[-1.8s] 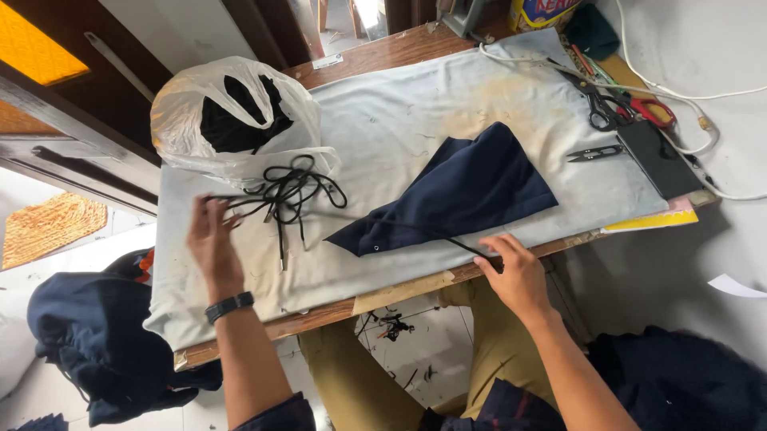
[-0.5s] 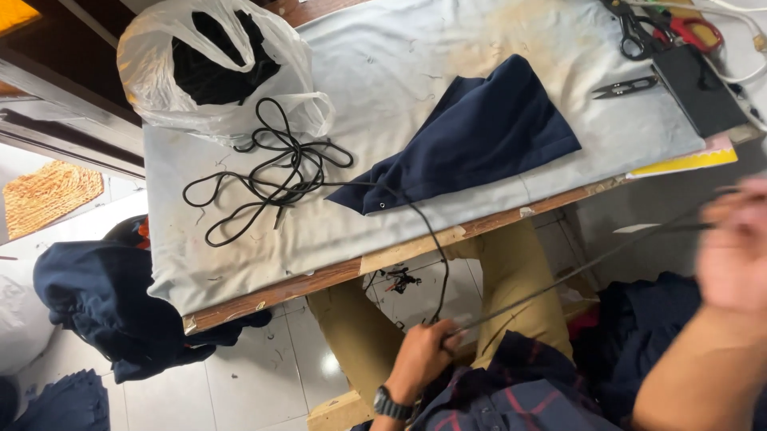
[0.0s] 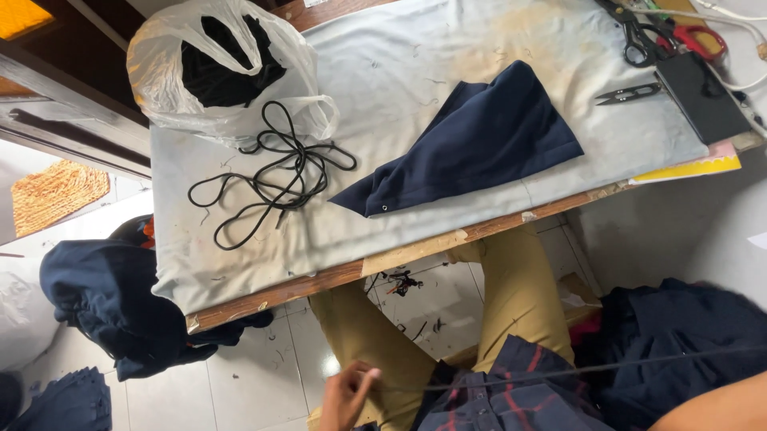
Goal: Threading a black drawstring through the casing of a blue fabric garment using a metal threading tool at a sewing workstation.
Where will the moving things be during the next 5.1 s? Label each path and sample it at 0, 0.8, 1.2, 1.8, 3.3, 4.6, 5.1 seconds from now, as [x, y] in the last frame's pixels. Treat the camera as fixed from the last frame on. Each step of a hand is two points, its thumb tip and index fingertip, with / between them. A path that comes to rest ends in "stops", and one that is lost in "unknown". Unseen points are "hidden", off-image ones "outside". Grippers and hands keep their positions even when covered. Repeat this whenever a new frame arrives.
navy blue fabric hood: [479, 141] [479, 141] [485, 140] [483, 149] [482, 167] stops
single black drawstring: [527, 376] [520, 336] [410, 327] [383, 341] [392, 336] stops
left hand: [378, 371]/[378, 379] [426, 330]/[414, 310] [385, 219]/[380, 192] [463, 273]/[463, 262] [469, 270]/[452, 299] [453, 269]/[451, 278] [454, 269]/[453, 257]

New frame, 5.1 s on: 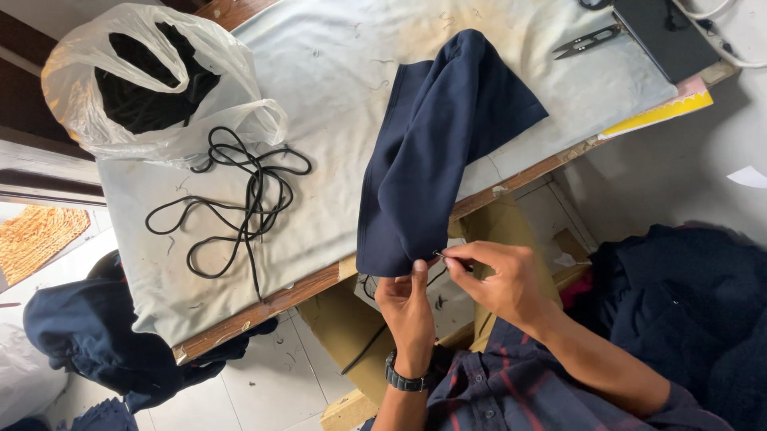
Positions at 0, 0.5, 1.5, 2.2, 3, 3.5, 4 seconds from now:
left hand: [420, 262]/[420, 249] [430, 264]/[429, 279] [425, 267]/[416, 259] [420, 269]/[421, 264] [425, 265]/[430, 261] [433, 266]/[438, 259] [432, 264]/[438, 262]
right hand: [448, 261]/[445, 255] [446, 256]/[447, 251] [438, 261]/[433, 257] [436, 261]/[434, 242] [437, 266]/[430, 246] [447, 255]/[438, 247] [445, 248]/[438, 247]

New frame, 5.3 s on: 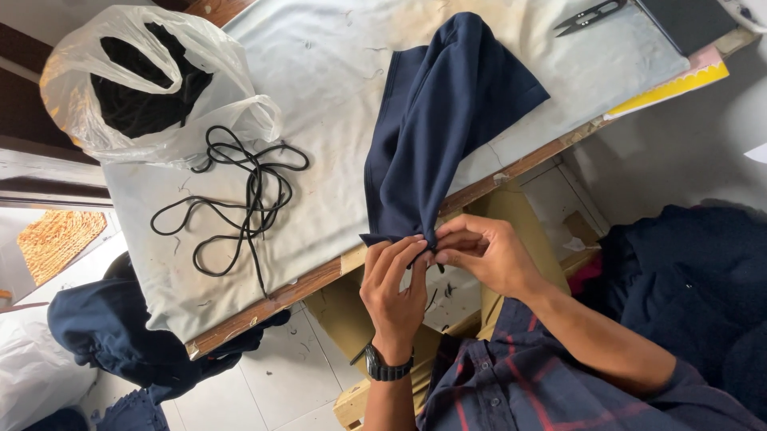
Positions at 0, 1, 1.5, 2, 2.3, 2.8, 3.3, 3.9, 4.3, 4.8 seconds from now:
navy blue fabric hood: [439, 126] [440, 127] [439, 127] [442, 126] [443, 129] [446, 136] stops
single black drawstring: [361, 354] [364, 350] [360, 355] [364, 353] [359, 360] [432, 307] [416, 284] [366, 357] [368, 357] [373, 352]
left hand: [427, 247]/[426, 240] [422, 249]/[421, 245] [427, 250]/[425, 246] [426, 252]/[429, 250] [421, 254]/[424, 259] [423, 255]/[429, 263] [446, 264]/[429, 260] [433, 266]/[435, 268] [431, 265]/[421, 271] [428, 261]/[424, 266]
right hand: [435, 258]/[433, 235] [439, 246]/[430, 241] [437, 243]/[432, 246] [437, 246]/[428, 252] [442, 236]/[437, 230] [439, 254]/[438, 258] [441, 254]/[444, 254] [446, 275]/[446, 264] [445, 263]/[450, 260] [439, 267]/[442, 258]

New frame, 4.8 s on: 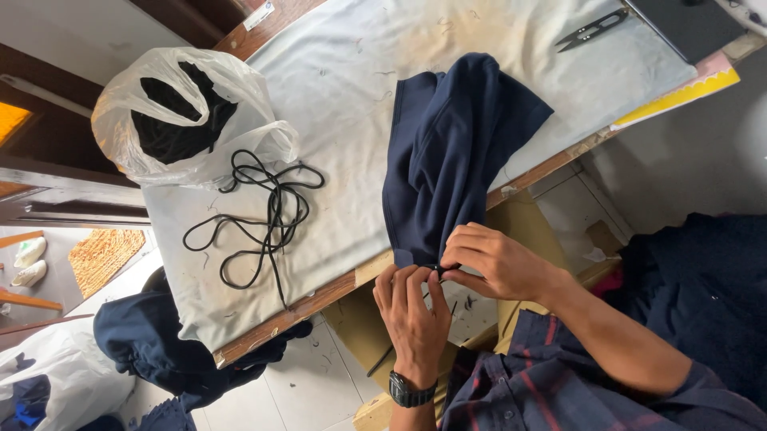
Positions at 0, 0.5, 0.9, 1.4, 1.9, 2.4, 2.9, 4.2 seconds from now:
single black drawstring: [380, 360] [377, 367] [376, 366] [374, 365] [429, 316] [416, 303] [378, 360] [393, 351]
left hand: [432, 272]/[429, 278] [432, 275]/[437, 271] [428, 278]/[431, 270] [427, 276]/[434, 275] [434, 283]/[434, 279] [436, 274]/[437, 278] [434, 277]/[436, 279] [463, 280]/[474, 260]
right hand: [443, 278]/[446, 269] [443, 272]/[446, 269] [444, 273]/[442, 269] [440, 279]/[436, 271] [445, 284]/[437, 279] [440, 274]/[438, 269] [440, 289]/[438, 274] [485, 287]/[480, 278]

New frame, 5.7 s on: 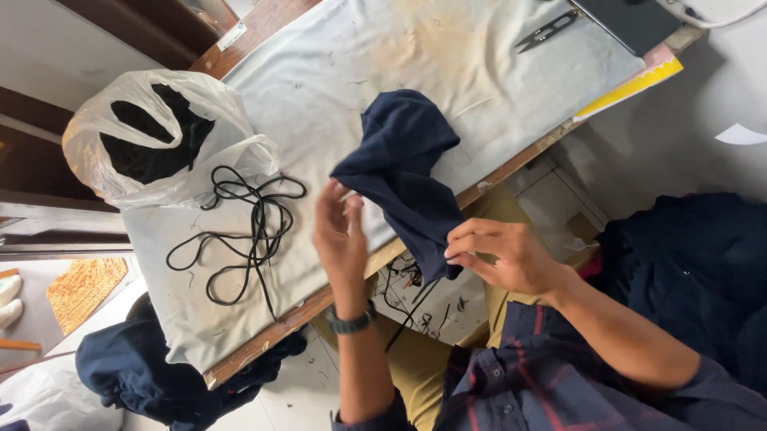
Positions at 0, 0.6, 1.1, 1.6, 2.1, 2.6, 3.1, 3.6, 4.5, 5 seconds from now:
navy blue fabric hood: [405, 177] [400, 177] [399, 180] [399, 182] [398, 184] [395, 183] [395, 181] [397, 186] [397, 193] [395, 186]
single black drawstring: [407, 318] [366, 365] stops
left hand: [356, 200]/[335, 180] [440, 278]/[434, 263] [438, 285]/[431, 276] [423, 284]/[426, 283] [426, 288]/[433, 290] [425, 288]/[426, 289] [424, 286]/[426, 292] [426, 289]/[432, 297] [436, 305]/[434, 308] [428, 280]/[417, 269]
right hand: [449, 251]/[442, 258] [445, 277]/[441, 246] [443, 281]/[440, 253] [440, 296]/[439, 284] [439, 288]/[437, 276] [439, 292]/[437, 290] [434, 292]/[430, 284] [433, 282]/[441, 276] [426, 243]/[450, 254] [420, 267]/[438, 273]

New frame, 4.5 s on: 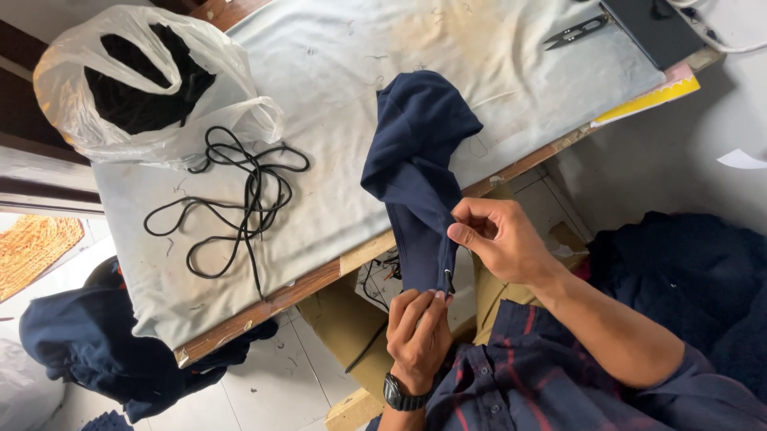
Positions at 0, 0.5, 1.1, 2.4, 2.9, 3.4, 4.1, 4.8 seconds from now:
left hand: [445, 295]/[444, 297] [441, 268]/[432, 255] [432, 267]/[431, 271] [442, 278]/[443, 269] [442, 278]/[434, 276] [438, 284]/[442, 280] [440, 284]/[422, 271] [433, 281]/[432, 284]
right hand: [445, 229]/[466, 244] [433, 254]/[449, 262] [438, 277]/[434, 262] [449, 277]/[449, 269] [448, 272]/[446, 273] [452, 281]/[429, 266] [451, 279]/[444, 277] [441, 282]/[440, 278]

